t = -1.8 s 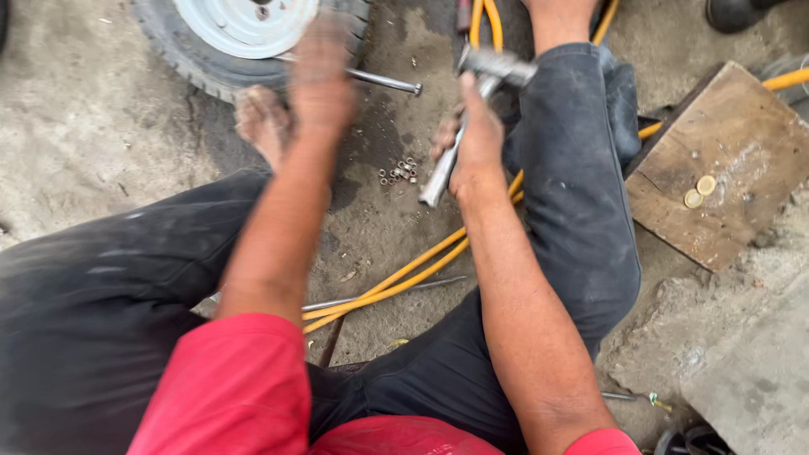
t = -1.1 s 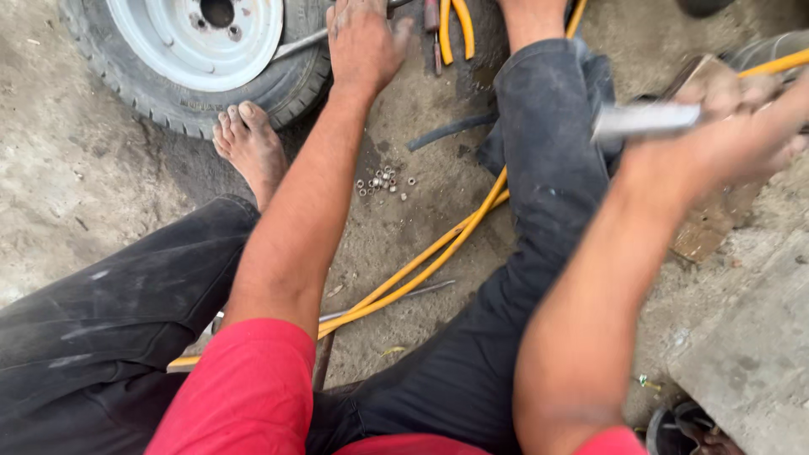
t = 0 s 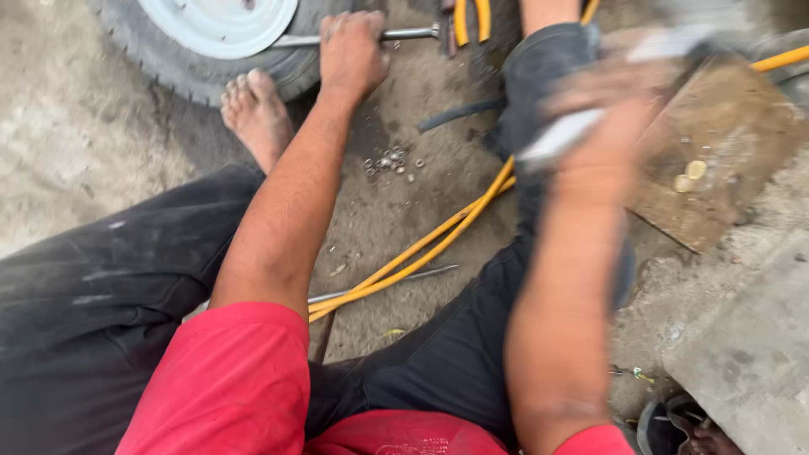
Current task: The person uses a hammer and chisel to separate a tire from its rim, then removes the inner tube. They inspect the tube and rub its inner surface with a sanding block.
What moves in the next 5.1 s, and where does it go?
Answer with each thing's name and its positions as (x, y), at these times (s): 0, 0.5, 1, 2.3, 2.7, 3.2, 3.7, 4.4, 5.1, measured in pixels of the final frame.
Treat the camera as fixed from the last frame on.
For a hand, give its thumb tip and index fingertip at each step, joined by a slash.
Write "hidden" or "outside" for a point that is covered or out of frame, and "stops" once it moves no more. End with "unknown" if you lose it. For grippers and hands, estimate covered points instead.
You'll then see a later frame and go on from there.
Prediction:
steel sledge hammer: (626, 78) (490, 94) (434, 124) (528, 93) (448, 108) (625, 97) (516, 91) (525, 92) (449, 96)
long steel chisel bar: (356, 37) (350, 49) (337, 77) (356, 48) (354, 45) (359, 56) (349, 64) (373, 23) (353, 44)
small tire on pale blue rim: (220, 13) (220, 13) (220, 13) (220, 13) (220, 13) (220, 13) outside outside outside
left hand: (386, 48)/(380, 40) (385, 63)/(381, 52) (373, 88)/(370, 73) (389, 55)/(392, 44) (390, 58)/(391, 53) (395, 70)/(391, 68) (332, 75)/(270, 8) (442, 38)/(428, 29) (401, 60)/(401, 56)
right hand: (666, 38)/(632, 57) (478, 78)/(483, 95) (409, 102)/(417, 123) (518, 86)/(512, 86) (442, 78)/(445, 93) (558, 24)/(557, 44) (511, 62)/(511, 85) (499, 66)/(509, 68) (432, 97)/(435, 102)

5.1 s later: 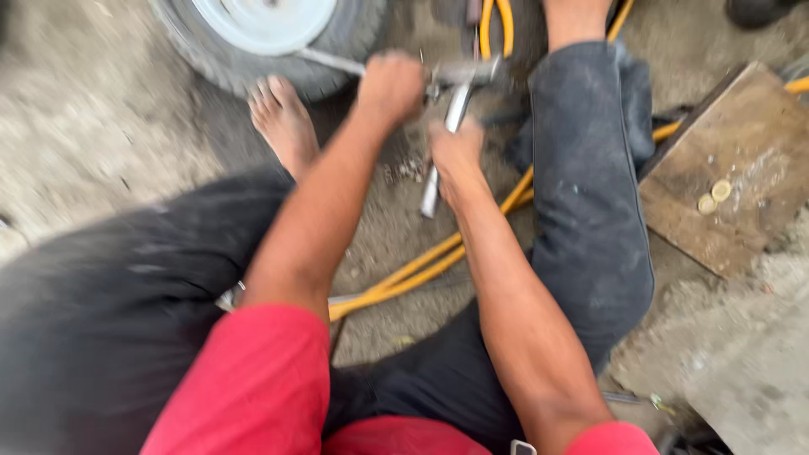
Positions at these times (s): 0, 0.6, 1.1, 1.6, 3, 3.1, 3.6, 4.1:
steel sledge hammer: (453, 124) (461, 136) (476, 125) (751, 144) (560, 140) (454, 145) (500, 118) (736, 138)
long steel chisel bar: (367, 71) (370, 69) (369, 88) (412, 38) (380, 73) (376, 78) (372, 80) (410, 35)
small tire on pale blue rim: (268, 15) (268, 15) (260, 48) (289, 37) (289, 37) (289, 37) (279, 26) (302, 25)
left hand: (410, 88)/(411, 85) (416, 87)/(419, 86) (355, 94)/(289, 36) (463, 38)/(447, 25) (423, 88)/(427, 90) (421, 92)/(425, 95) (361, 88)/(311, 19) (468, 41)/(448, 34)
right hand: (436, 125)/(439, 129) (465, 123)/(473, 134) (474, 94)/(472, 120) outside/(786, 96) (502, 93)/(508, 113) (450, 118)/(461, 131) (483, 96)/(492, 113) (798, 56)/(764, 93)

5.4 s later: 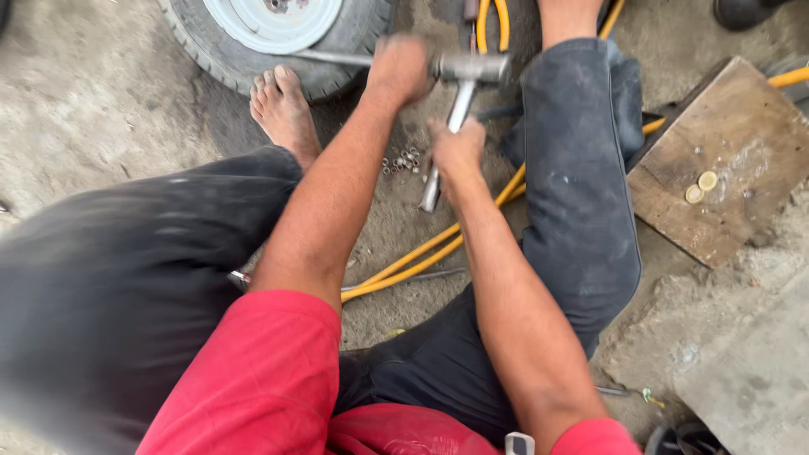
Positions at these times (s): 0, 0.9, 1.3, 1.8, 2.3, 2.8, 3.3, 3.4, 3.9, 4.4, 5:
steel sledge hammer: (455, 123) (702, 121) (490, 117) (491, 104) (685, 104) (527, 107) (737, 132) (741, 112) (728, 100) (512, 119) (578, 126)
long steel chisel bar: (364, 61) (388, 49) (399, 44) (397, 40) (397, 47) (376, 70) (400, 29) (417, 42) (403, 56) (345, 113) (366, 127)
small tire on pale blue rim: (276, 15) (276, 15) (276, 15) (276, 15) (276, 15) (275, 21) (295, 26) stops
right hand: (459, 109)/(463, 117) (719, 62)/(701, 99) (467, 108)/(470, 115) (469, 97)/(480, 104) (615, 35)/(598, 64) (515, 85)/(520, 104) (807, 41)/(784, 69) (717, 35)/(710, 53) (729, 47)/(690, 73) (497, 102)/(502, 124) (551, 114)/(558, 131)

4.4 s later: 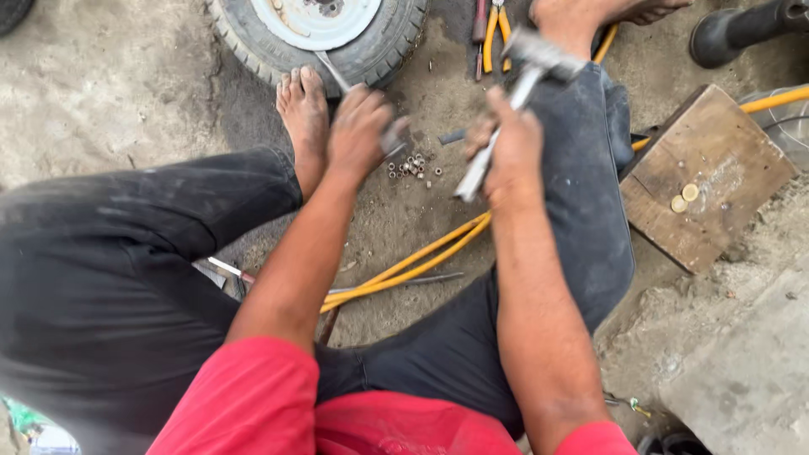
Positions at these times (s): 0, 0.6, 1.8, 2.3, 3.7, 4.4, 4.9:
steel sledge hammer: (509, 111) (569, 108) (480, 170) (667, 289) (527, 166) (475, 133) (780, 242)
long steel chisel bar: (354, 101) (371, 117) (383, 72) (378, 59) (402, 86) (426, 32) (427, 24)
left hand: (393, 126)/(385, 117) (403, 145)/(399, 146) (427, 70)/(411, 91) (423, 51)/(407, 76) (446, 99)/(432, 109) (475, 32)/(457, 44) (477, 14)/(454, 36)
right hand: (498, 94)/(501, 115) (548, 96)/(552, 113) (429, 135)/(449, 145) (569, 149)/(559, 157) (476, 158)/(490, 184) (446, 135)/(452, 146) (550, 92)/(543, 115)

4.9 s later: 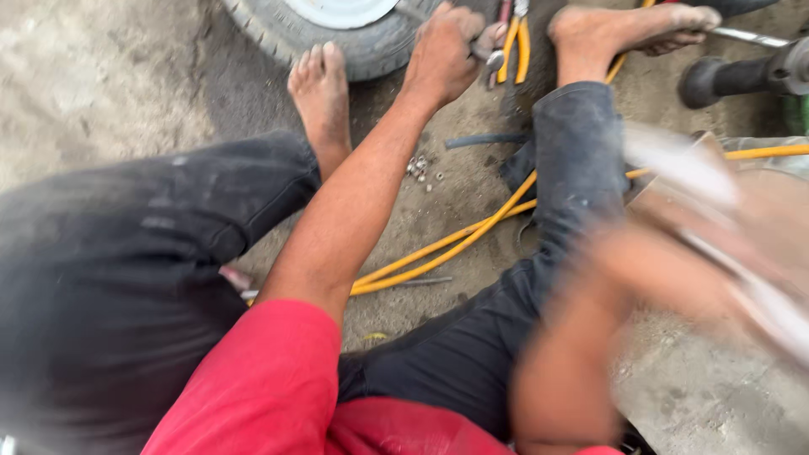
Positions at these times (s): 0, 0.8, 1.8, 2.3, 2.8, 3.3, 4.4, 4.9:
steel sledge hammer: (746, 278) (685, 211) (458, 166) (452, 160) (658, 350) (608, 216) (502, 109) (496, 148)
long steel chisel bar: (442, 30) (422, 85) (401, 82) (408, 65) (382, 95) (363, 75) (438, 81) (429, 102)
small tire on pale blue rim: (339, 9) (339, 9) (339, 9) (339, 9) (339, 9) (339, 9) outside (369, 12)
left hand: (496, 32)/(469, 48) (441, 130)/(439, 124) (446, 59)/(427, 72) (446, 72)/(431, 75) (431, 102)/(410, 111) (403, 62)/(386, 79) (441, 71)/(392, 20) (469, 117)/(456, 118)
right hand: (563, 121)/(553, 141) (608, 165)/(602, 190) (431, 164)/(454, 165) (415, 162)/(427, 180) (539, 214)/(538, 216) (512, 195)/(510, 197) (457, 109)/(461, 115) (468, 155)/(471, 154)

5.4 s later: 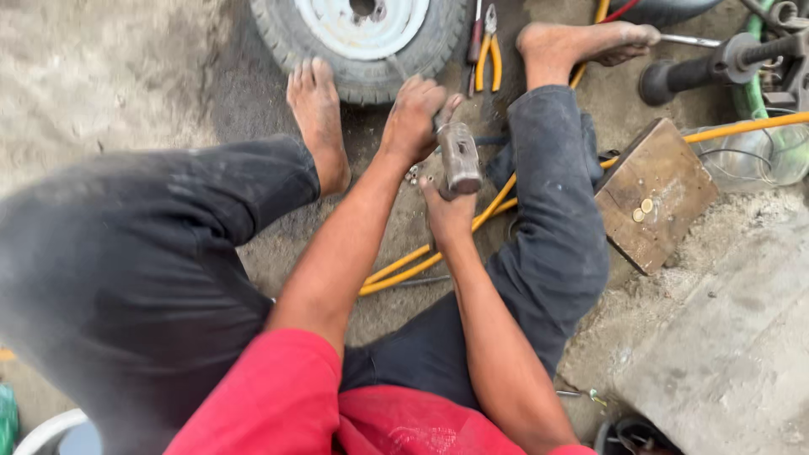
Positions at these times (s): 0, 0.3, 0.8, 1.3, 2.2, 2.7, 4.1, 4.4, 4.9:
steel sledge hammer: (455, 177) (680, 322) (523, 163) (552, 207) (447, 177) (436, 166) (453, 194) (602, 339) (445, 167)
long steel chisel bar: (416, 94) (415, 85) (410, 111) (386, 114) (386, 100) (394, 128) (408, 108) (408, 103) (408, 139)
small tire on pale blue rim: (360, 16) (360, 16) (360, 16) (360, 16) (360, 16) (368, 36) (362, 34) (362, 34) (372, 30)
left hand: (455, 96)/(434, 109) (455, 87)/(434, 101) (425, 140)/(426, 133) (431, 122)/(412, 133) (426, 106)/(410, 112) (352, 112)/(344, 33) (453, 117)/(436, 123) (448, 105)/(428, 116) (404, 129)/(398, 83)
right hand: (425, 177)/(438, 181) (534, 224)/(548, 213) (482, 153)/(487, 174) (504, 185)/(505, 202) (408, 169)/(423, 167) (416, 157)/(414, 162) (422, 202)/(435, 205) (499, 229)/(498, 228) (428, 164)/(429, 166)

